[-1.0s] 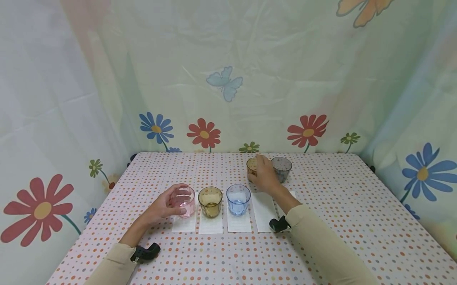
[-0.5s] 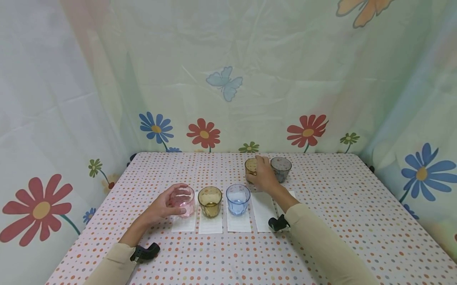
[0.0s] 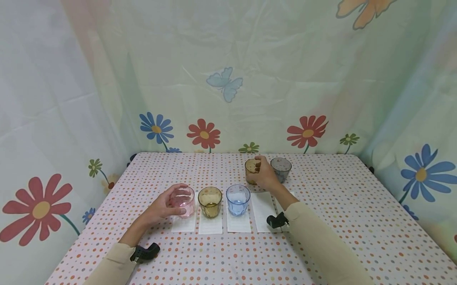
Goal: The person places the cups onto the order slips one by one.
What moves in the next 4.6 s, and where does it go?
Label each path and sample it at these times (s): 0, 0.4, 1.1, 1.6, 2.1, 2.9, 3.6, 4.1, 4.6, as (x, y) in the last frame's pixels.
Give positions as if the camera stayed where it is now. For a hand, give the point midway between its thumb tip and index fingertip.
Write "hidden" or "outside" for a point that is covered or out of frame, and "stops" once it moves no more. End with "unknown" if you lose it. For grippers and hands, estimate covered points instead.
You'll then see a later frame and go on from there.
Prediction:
amber translucent cup: (254, 171) (255, 171) (254, 170) (256, 171) (258, 176) (261, 180) (263, 186) (264, 192) (264, 197)
right hand: (261, 166) (262, 165) (260, 165) (261, 166) (264, 172) (268, 176) (269, 184) (271, 192) (270, 198)

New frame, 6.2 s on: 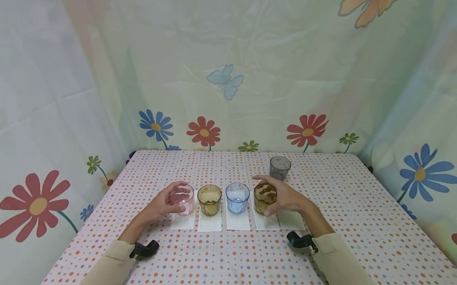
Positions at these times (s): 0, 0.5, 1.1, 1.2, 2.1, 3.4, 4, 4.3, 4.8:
right hand: (268, 195) (274, 175) (284, 157) (284, 155) (286, 157) (286, 164) stops

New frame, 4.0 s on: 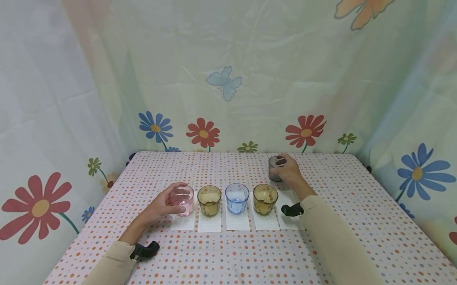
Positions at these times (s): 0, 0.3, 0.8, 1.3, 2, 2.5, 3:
gray translucent cup: (278, 169) (279, 168) (280, 170) (283, 174) (286, 181) (289, 189) (289, 194)
right hand: (284, 163) (285, 163) (287, 164) (290, 168) (292, 176) (294, 184) (294, 189)

